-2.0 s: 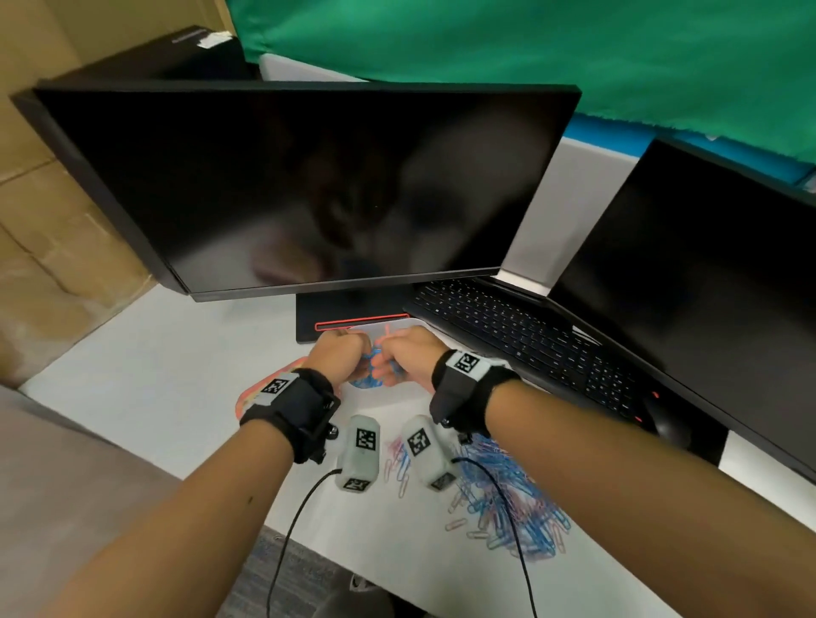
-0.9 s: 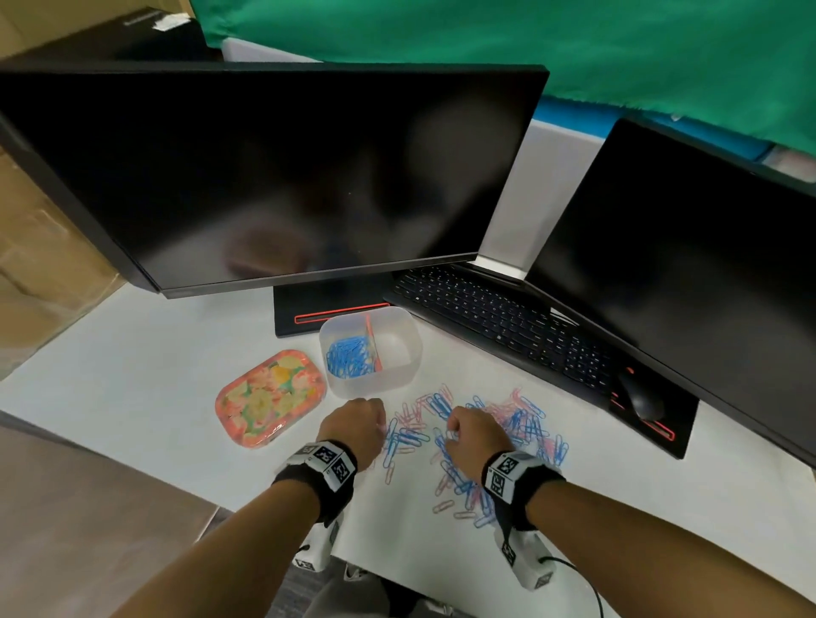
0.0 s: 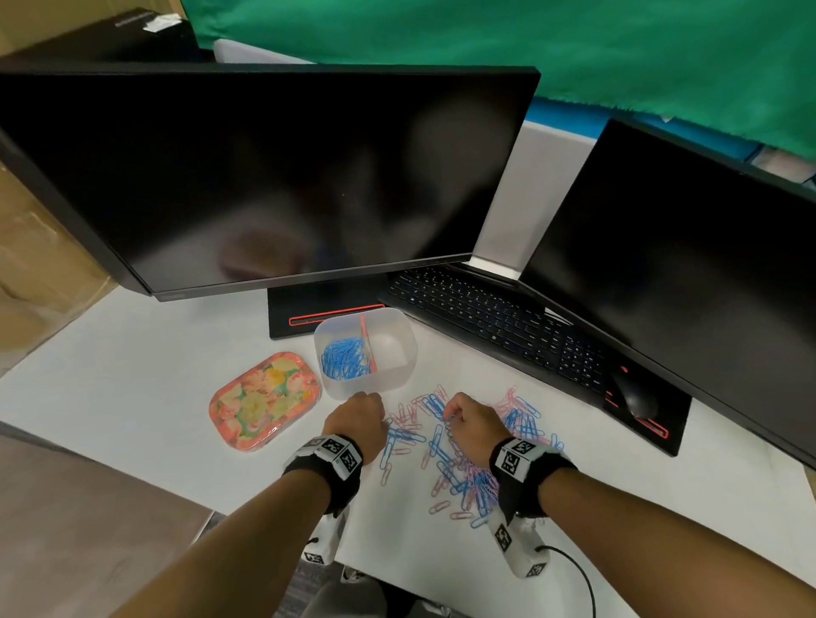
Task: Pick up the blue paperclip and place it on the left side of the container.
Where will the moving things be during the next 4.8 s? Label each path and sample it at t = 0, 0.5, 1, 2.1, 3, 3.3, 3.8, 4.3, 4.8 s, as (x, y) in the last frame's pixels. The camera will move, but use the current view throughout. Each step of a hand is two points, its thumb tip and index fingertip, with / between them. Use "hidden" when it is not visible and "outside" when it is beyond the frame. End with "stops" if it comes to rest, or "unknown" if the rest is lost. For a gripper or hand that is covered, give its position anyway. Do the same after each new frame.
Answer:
bunch of blue paperclips: hidden hidden hidden hidden (403, 382) (363, 345) hidden hidden hidden
left hand: (384, 416)/(377, 412) (377, 417)/(374, 413) (377, 412)/(393, 399) (385, 429)/(390, 422) (356, 356)/(368, 347) (336, 323)/(346, 322) (369, 339)/(382, 344) (380, 441)/(376, 437) (381, 437)/(379, 437)
right hand: (458, 418)/(446, 419) (457, 440)/(432, 429) (457, 441)/(439, 441) (450, 432)/(436, 433) (391, 368)/(379, 366) (360, 335)/(353, 330) (411, 351)/(396, 357) (430, 437)/(421, 443) (443, 439)/(425, 441)

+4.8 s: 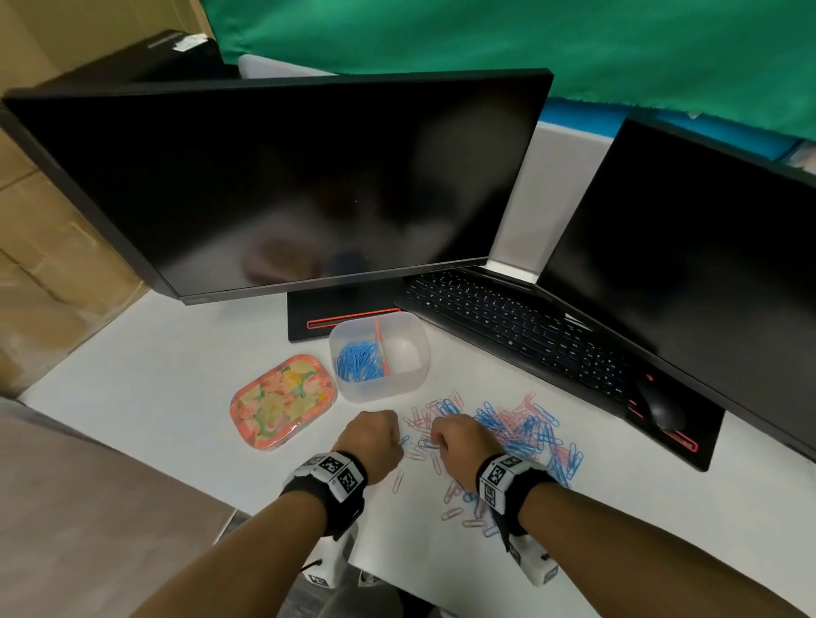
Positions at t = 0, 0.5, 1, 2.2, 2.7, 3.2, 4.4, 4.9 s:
left hand: (394, 441)/(392, 441) (399, 423)/(410, 427) (404, 398)/(420, 390) (449, 468)/(451, 465) (436, 452)/(448, 458) (460, 464)/(468, 468) (463, 472)/(472, 476) (468, 440)/(464, 456)
right hand: (456, 445)/(438, 446) (445, 427)/(436, 432) (428, 402)/(421, 401) (533, 533)/(528, 524) (509, 555)/(495, 546) (531, 492)/(514, 485) (569, 455)/(584, 472) (573, 459)/(579, 468)

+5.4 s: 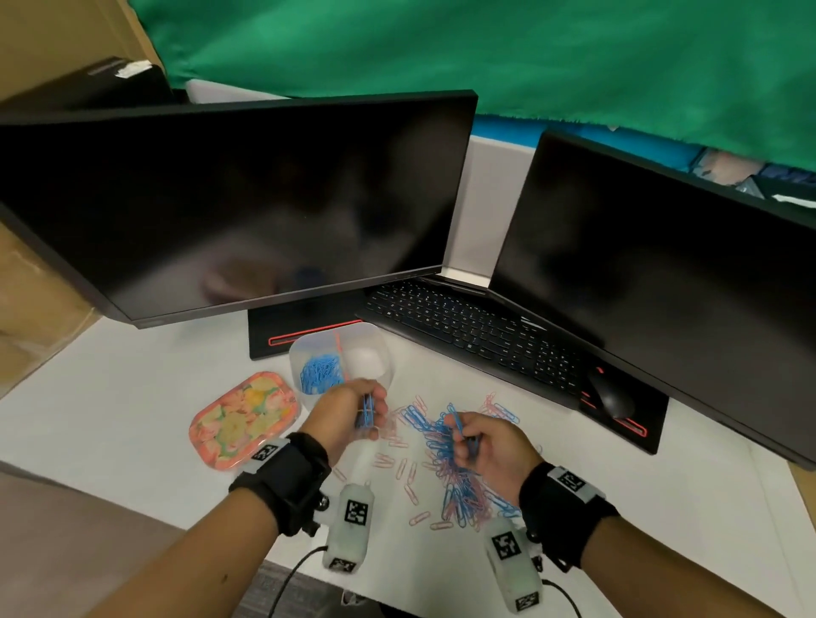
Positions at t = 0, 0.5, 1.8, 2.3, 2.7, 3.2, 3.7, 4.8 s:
bunch of blue paperclips: (471, 443) (387, 401) hidden hidden hidden hidden hidden hidden
left hand: (373, 387)/(386, 397) (323, 332)/(329, 338) (451, 492)/(435, 482) (428, 478)/(420, 468) (422, 469)/(421, 466) (416, 437)/(432, 436) (451, 447)/(457, 460) (453, 455)/(471, 450)
right hand: (461, 433)/(444, 424) (365, 382)/(362, 387) (475, 516)/(466, 512) (474, 503)/(480, 502) (480, 490)/(467, 483) (505, 465)/(492, 462) (515, 450)/(512, 451) (533, 508)/(519, 502)

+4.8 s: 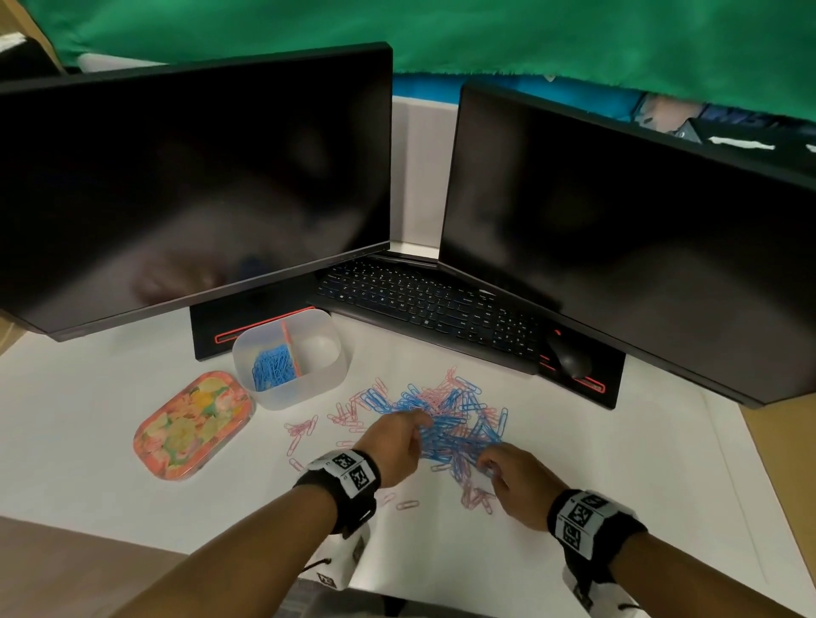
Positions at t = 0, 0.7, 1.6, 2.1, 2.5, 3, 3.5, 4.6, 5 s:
left hand: (413, 434)/(432, 426) (292, 351)/(304, 355) (366, 372)/(386, 375) (421, 451)/(424, 449) (400, 440)/(408, 445) (404, 422)/(417, 418) (425, 407)/(438, 413) (406, 420)/(422, 424) (417, 422)/(424, 436)
right hand: (496, 475)/(483, 472) (340, 372)/(337, 378) (440, 369)/(434, 380) (475, 454)/(466, 449) (489, 449)/(482, 455) (460, 436)/(458, 438) (437, 431)/(435, 435) (468, 454)/(452, 446) (474, 450)/(462, 443)

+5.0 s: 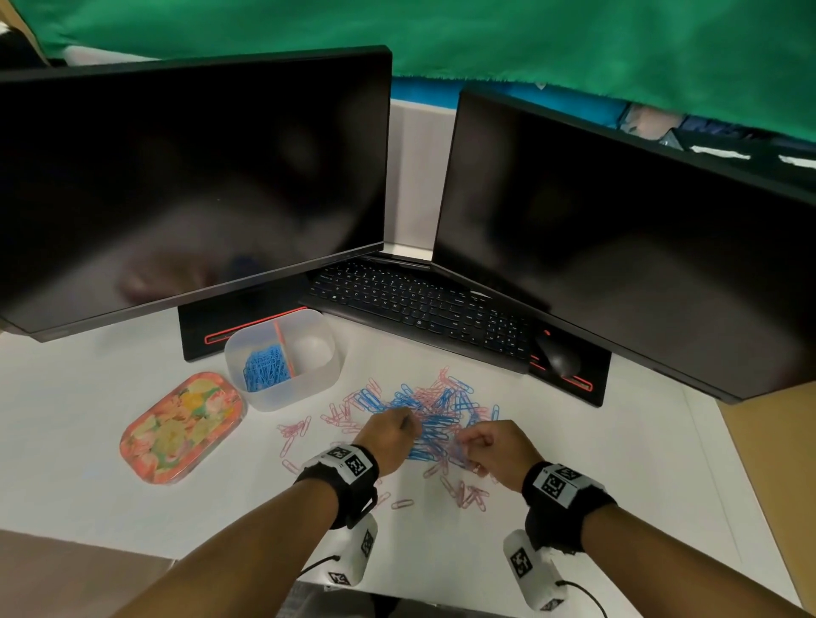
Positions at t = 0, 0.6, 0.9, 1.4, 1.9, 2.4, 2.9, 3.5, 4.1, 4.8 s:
bunch of blue paperclips: hidden (492, 447) hidden hidden hidden (310, 365) hidden hidden hidden hidden
left hand: (411, 421)/(419, 435) (413, 426)/(415, 439) (416, 449)/(414, 440) (401, 435)/(403, 434) (377, 405)/(395, 402) (253, 349)/(266, 347) (244, 339)/(250, 337) (363, 423)/(376, 420) (344, 422)/(347, 423) (349, 424)/(354, 420)
right hand: (468, 448)/(456, 442) (492, 439)/(480, 430) (479, 465)/(471, 466) (472, 452)/(472, 461) (447, 422)/(438, 423) (296, 357)/(294, 360) (268, 330)/(262, 333) (423, 444)/(414, 454) (430, 456)/(412, 460) (414, 428)/(403, 435)

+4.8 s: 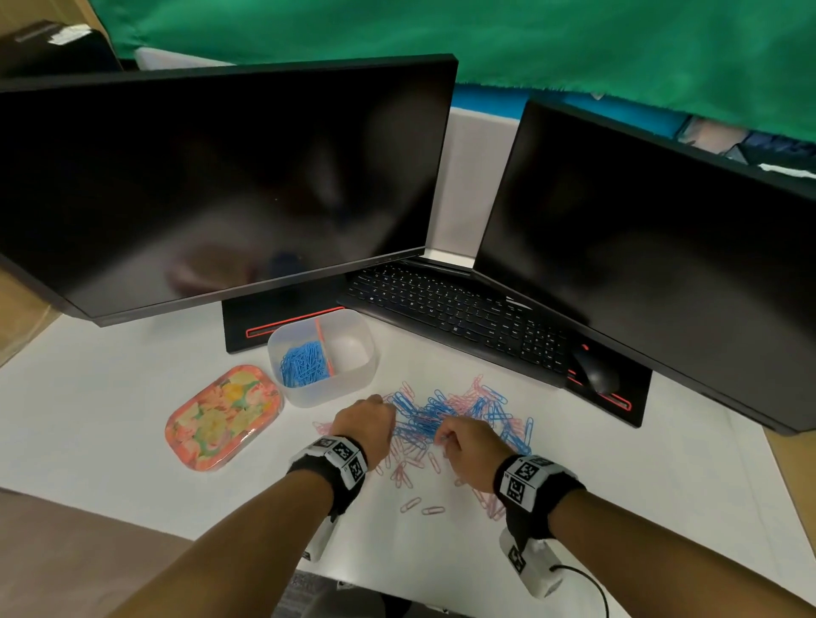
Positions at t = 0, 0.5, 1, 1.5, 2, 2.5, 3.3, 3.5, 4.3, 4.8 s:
bunch of blue paperclips: hidden hidden hidden hidden hidden hidden (332, 381) (290, 365) hidden hidden
bunch of blue paperclips: hidden hidden hidden hidden hidden hidden (396, 378) (350, 357) hidden hidden
left hand: (383, 426)/(388, 422) (399, 413)/(392, 414) (383, 405)/(397, 388) (385, 391)/(395, 397) (399, 392)/(403, 403) (402, 419)/(405, 417) (339, 362)/(348, 354) (297, 349)/(306, 346) (349, 384)/(378, 370) (395, 401)/(410, 392)
right hand: (449, 435)/(438, 442) (459, 415)/(446, 424) (440, 434)/(438, 432) (432, 424)/(441, 433) (456, 415)/(453, 418) (467, 412)/(459, 415) (376, 363)/(371, 368) (336, 350)/(326, 350) (442, 389)/(432, 395) (465, 407)/(451, 411)

